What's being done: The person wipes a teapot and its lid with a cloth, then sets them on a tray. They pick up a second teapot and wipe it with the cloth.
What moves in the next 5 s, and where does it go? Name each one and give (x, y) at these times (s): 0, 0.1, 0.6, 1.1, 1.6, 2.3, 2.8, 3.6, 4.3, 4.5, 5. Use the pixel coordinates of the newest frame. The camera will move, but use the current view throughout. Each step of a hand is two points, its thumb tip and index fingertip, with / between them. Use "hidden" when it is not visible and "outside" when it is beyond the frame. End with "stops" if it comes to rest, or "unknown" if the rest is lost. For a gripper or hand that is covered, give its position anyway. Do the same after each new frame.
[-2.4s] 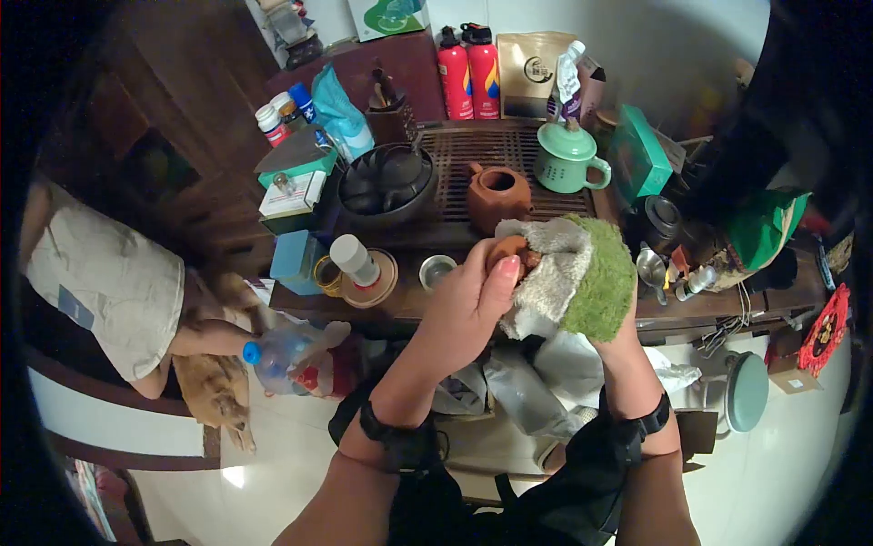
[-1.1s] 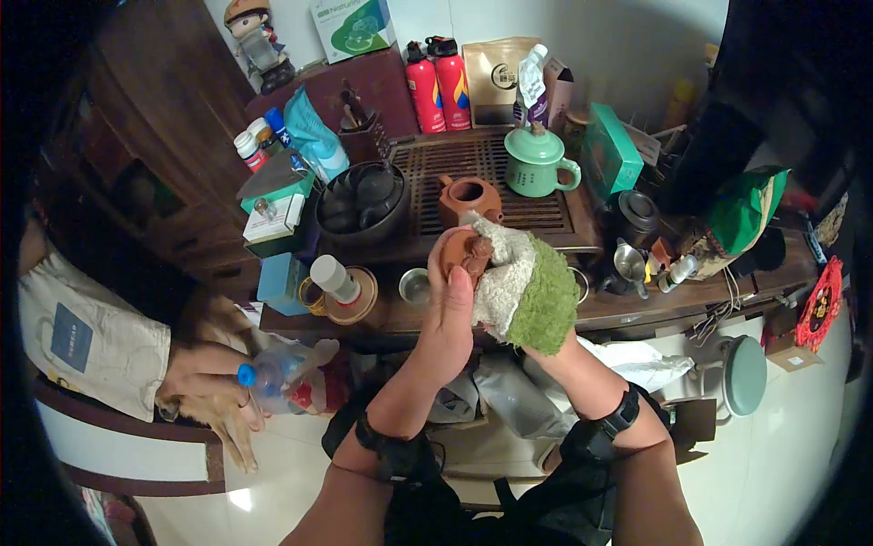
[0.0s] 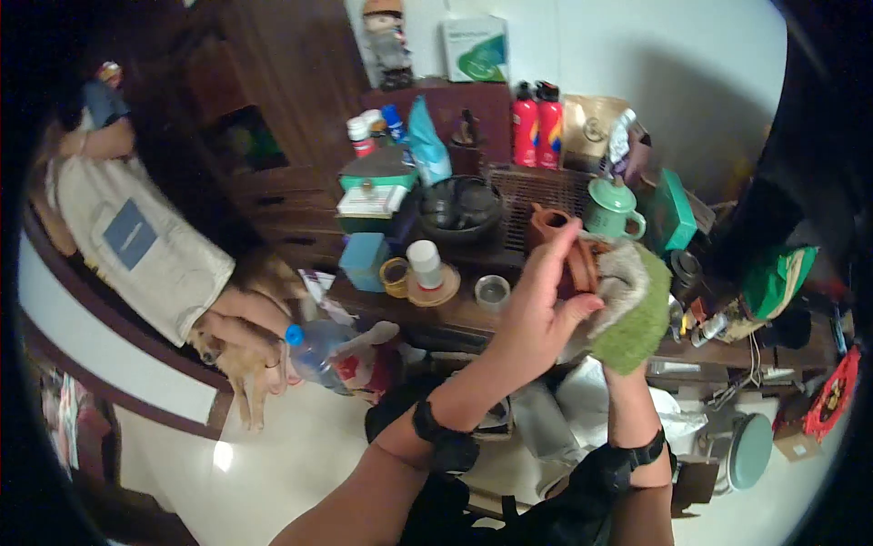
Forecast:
brown clay teapot lid: (582, 266) (587, 281) (580, 485) (643, 509) (637, 437) (617, 378) (602, 339) (579, 283) (557, 274) (574, 285) (577, 299)
green and white cloth: (628, 303) (640, 320) (631, 436) (677, 444) (656, 425) (637, 389) (636, 343) (632, 302) (591, 328) (603, 319) (615, 322)
left hand: (593, 299)/(572, 228) (593, 315)/(577, 246) (570, 500)/(586, 460) (637, 529)/(661, 466) (629, 453)/(636, 406) (619, 399)/(629, 357) (603, 362)/(612, 312) (554, 279)/(583, 260) (566, 304)/(540, 250) (578, 313)/(561, 261) (583, 322)/(571, 269)
right hand: (595, 284)/(608, 253) (608, 296)/(629, 263) (641, 408)/(629, 381) (663, 443)/(667, 398) (648, 416)/(656, 375) (636, 368)/(638, 343) (612, 347)/(619, 323) (597, 312)/(619, 260) (599, 316)/(587, 290) (587, 309)/(602, 278) (622, 304)/(610, 283)

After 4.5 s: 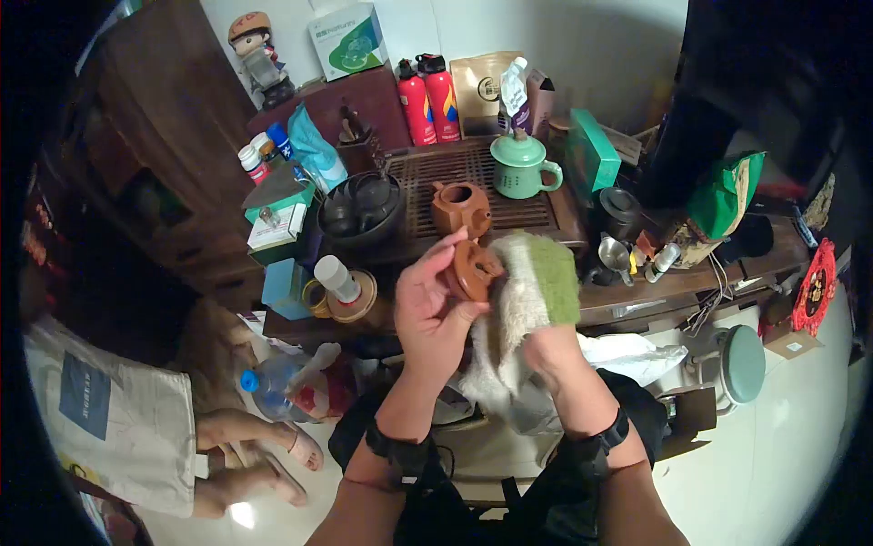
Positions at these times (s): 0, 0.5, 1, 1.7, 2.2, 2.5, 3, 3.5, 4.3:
brown clay teapot lid: (473, 270) (482, 284) (501, 298) (498, 298) (503, 293) (500, 294) (473, 279) (474, 277) (487, 282)
green and white cloth: (525, 293) (540, 294) (530, 286) (527, 286) (524, 298) (540, 278) (541, 273) (523, 279) (523, 287)
left hand: (489, 299)/(449, 248) (499, 306)/(463, 253) (517, 321)/(496, 262) (496, 315)/(506, 265) (498, 309)/(503, 261) (502, 315)/(501, 265) (486, 306)/(461, 248) (480, 304)/(463, 244) (495, 315)/(472, 246)
right hand: (503, 288)/(514, 248) (542, 273)/(524, 251) (517, 289)/(509, 258) (519, 283)/(502, 258) (523, 281)/(504, 263) (533, 266)/(520, 245) (540, 280)/(538, 246) (541, 280)/(545, 231) (534, 285)/(529, 261)

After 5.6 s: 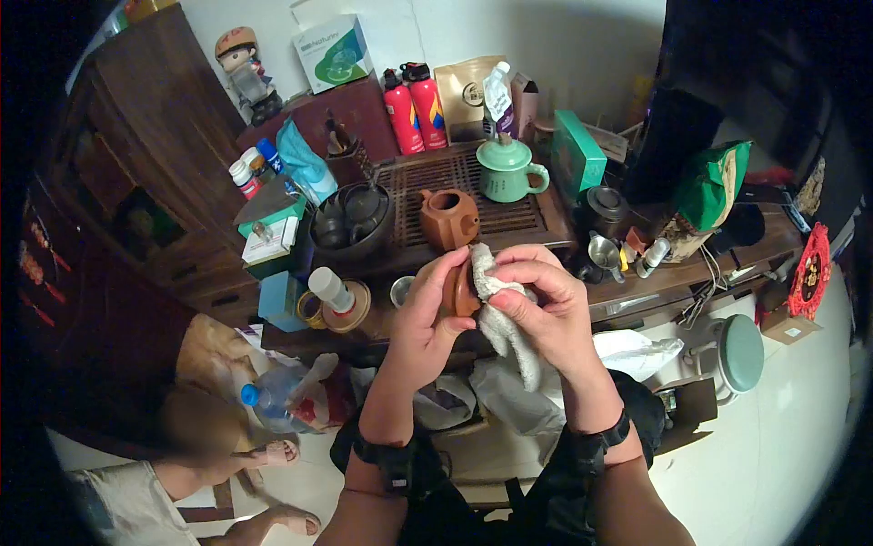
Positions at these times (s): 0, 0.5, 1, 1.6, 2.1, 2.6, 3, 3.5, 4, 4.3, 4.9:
brown clay teapot lid: (462, 288) (474, 300) (460, 295) (470, 295) (451, 279) (429, 271) (446, 278) (439, 277) (473, 294) (472, 289) (463, 290)
green and white cloth: (501, 311) (507, 321) (498, 314) (501, 316) (476, 317) (468, 331) (471, 338) (500, 314) (495, 330) (485, 328) (490, 323)
left hand: (479, 317)/(461, 254) (467, 327)/(475, 262) (466, 325)/(458, 255) (473, 321)/(466, 261) (474, 307)/(436, 253) (453, 291)/(408, 249) (452, 297)/(433, 256) (474, 306)/(419, 256) (499, 329)/(459, 262) (491, 308)/(462, 256) (453, 312)/(463, 251)
right hand: (497, 299)/(496, 280) (504, 279)/(505, 271) (515, 279)/(506, 256) (502, 277)/(495, 273) (480, 286)/(473, 268) (465, 316)/(458, 289) (468, 315)/(468, 285) (507, 286)/(506, 268) (497, 281)/(489, 257) (501, 274)/(479, 251) (490, 288)/(483, 255)

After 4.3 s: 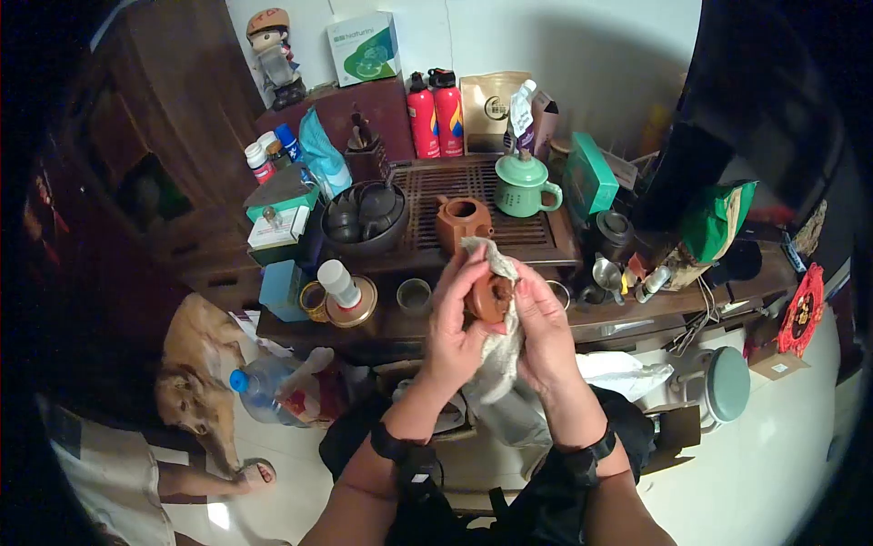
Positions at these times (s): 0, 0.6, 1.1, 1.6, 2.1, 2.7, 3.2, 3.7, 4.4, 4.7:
brown clay teapot lid: (491, 296) (485, 296) (501, 290) (498, 303) (503, 316) (477, 286) (475, 291) (491, 289) (496, 304) (479, 290)
green and white cloth: (501, 334) (506, 330) (521, 317) (519, 329) (518, 339) (505, 311) (498, 310) (518, 310) (504, 322) (503, 308)
left hand: (506, 316)/(486, 263) (476, 316)/(487, 259) (515, 319)/(492, 263) (489, 309)/(497, 274) (484, 311)/(500, 282) (464, 291)/(464, 250) (493, 311)/(479, 261) (497, 311)/(483, 262) (487, 312)/(491, 267) (493, 315)/(478, 260)
right hand: (522, 284)/(502, 260) (511, 297)/(505, 265) (537, 280)/(529, 267) (518, 286)/(516, 273) (520, 279)/(515, 278) (509, 296)/(514, 282) (499, 301)/(502, 282) (516, 294)/(522, 278) (507, 295)/(511, 282) (503, 300)/(510, 284)

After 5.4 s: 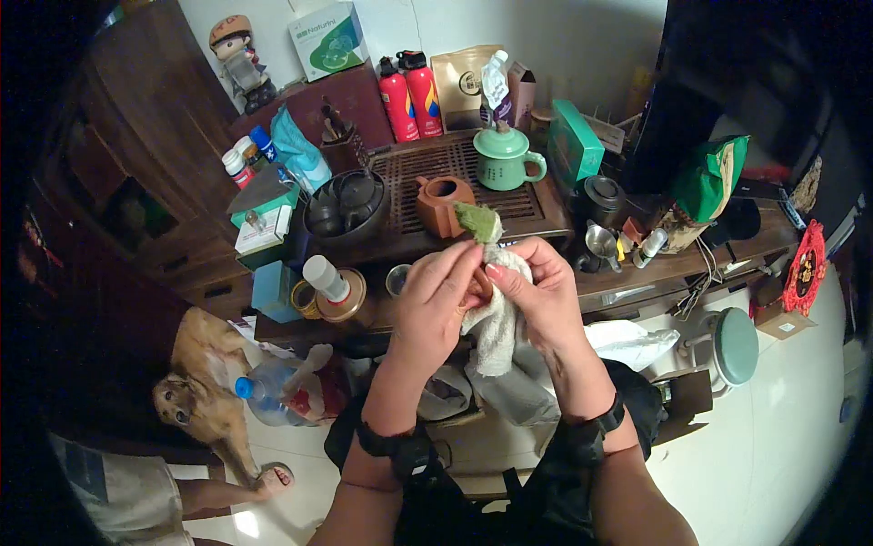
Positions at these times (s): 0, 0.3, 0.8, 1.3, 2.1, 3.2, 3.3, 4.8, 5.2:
brown clay teapot lid: (479, 287) (465, 278) (439, 270) (436, 264) (406, 250) (442, 177) (445, 182) (529, 207) (521, 208)
green and white cloth: (496, 303) (512, 289) (500, 277) (488, 301) (477, 284) (563, 216) (563, 216) (590, 212) (588, 214)
left hand: (467, 292)/(479, 248) (468, 292)/(455, 238) (400, 277)/(444, 233) (402, 275)/(423, 227) (380, 257)/(390, 218) (440, 170)/(432, 163) (442, 173)/(434, 164) (523, 204)/(518, 196) (510, 232)/(468, 189)
right hand: (494, 270)/(499, 258) (540, 228)/(535, 223) (537, 240)/(515, 216) (488, 292)/(476, 274) (502, 240)/(494, 226) (593, 181)/(584, 172) (591, 180)/(583, 171) (630, 178)/(622, 169) (629, 179)/(621, 169)

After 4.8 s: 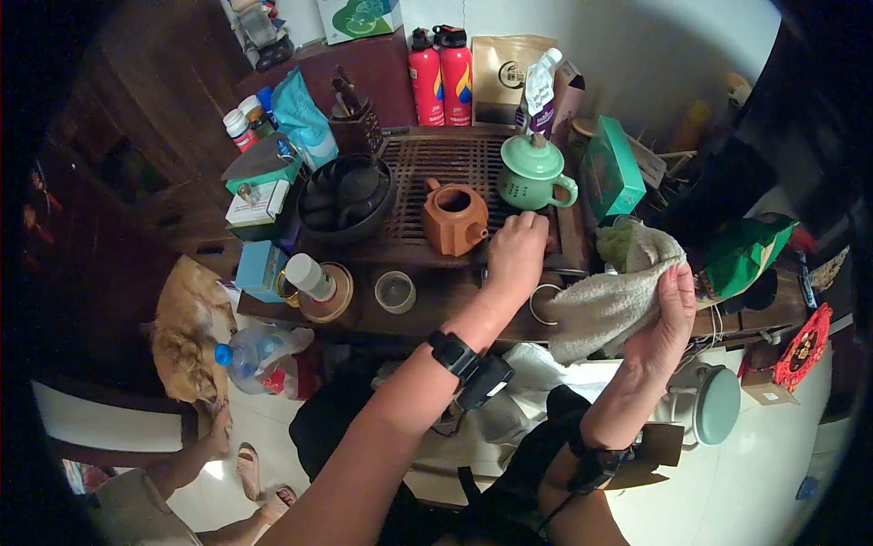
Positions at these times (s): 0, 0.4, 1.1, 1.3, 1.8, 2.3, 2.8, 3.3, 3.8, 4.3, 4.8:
green and white cloth: (617, 289) (613, 290) (591, 292) (578, 288) (496, 293) (441, 362) (456, 383) (488, 303) (487, 309) (497, 320) (506, 322)
brown clay teapot: (454, 218) (454, 218) (460, 218) (470, 237) (457, 312) (417, 308) (424, 312) (430, 302) (431, 294) (450, 303) (463, 300)
left hand: (542, 238)/(539, 227) (520, 276)/(483, 222) (478, 249)/(425, 194) (487, 284)/(433, 200) (445, 371)/(444, 245) (389, 342)/(419, 237) (425, 379)/(417, 264) (470, 354)/(383, 251) (464, 359)/(412, 247) (454, 368)/(434, 253) (471, 329)/(454, 286)
right hand: (674, 266)/(667, 249) (671, 266)/(666, 248) (651, 259)/(644, 244) (632, 255)/(626, 239) (523, 317)/(519, 293) (476, 355)/(466, 302) (492, 321)/(503, 299) (486, 313)/(494, 295) (479, 321)/(488, 309) (491, 324)/(494, 305) (502, 290)/(505, 277)

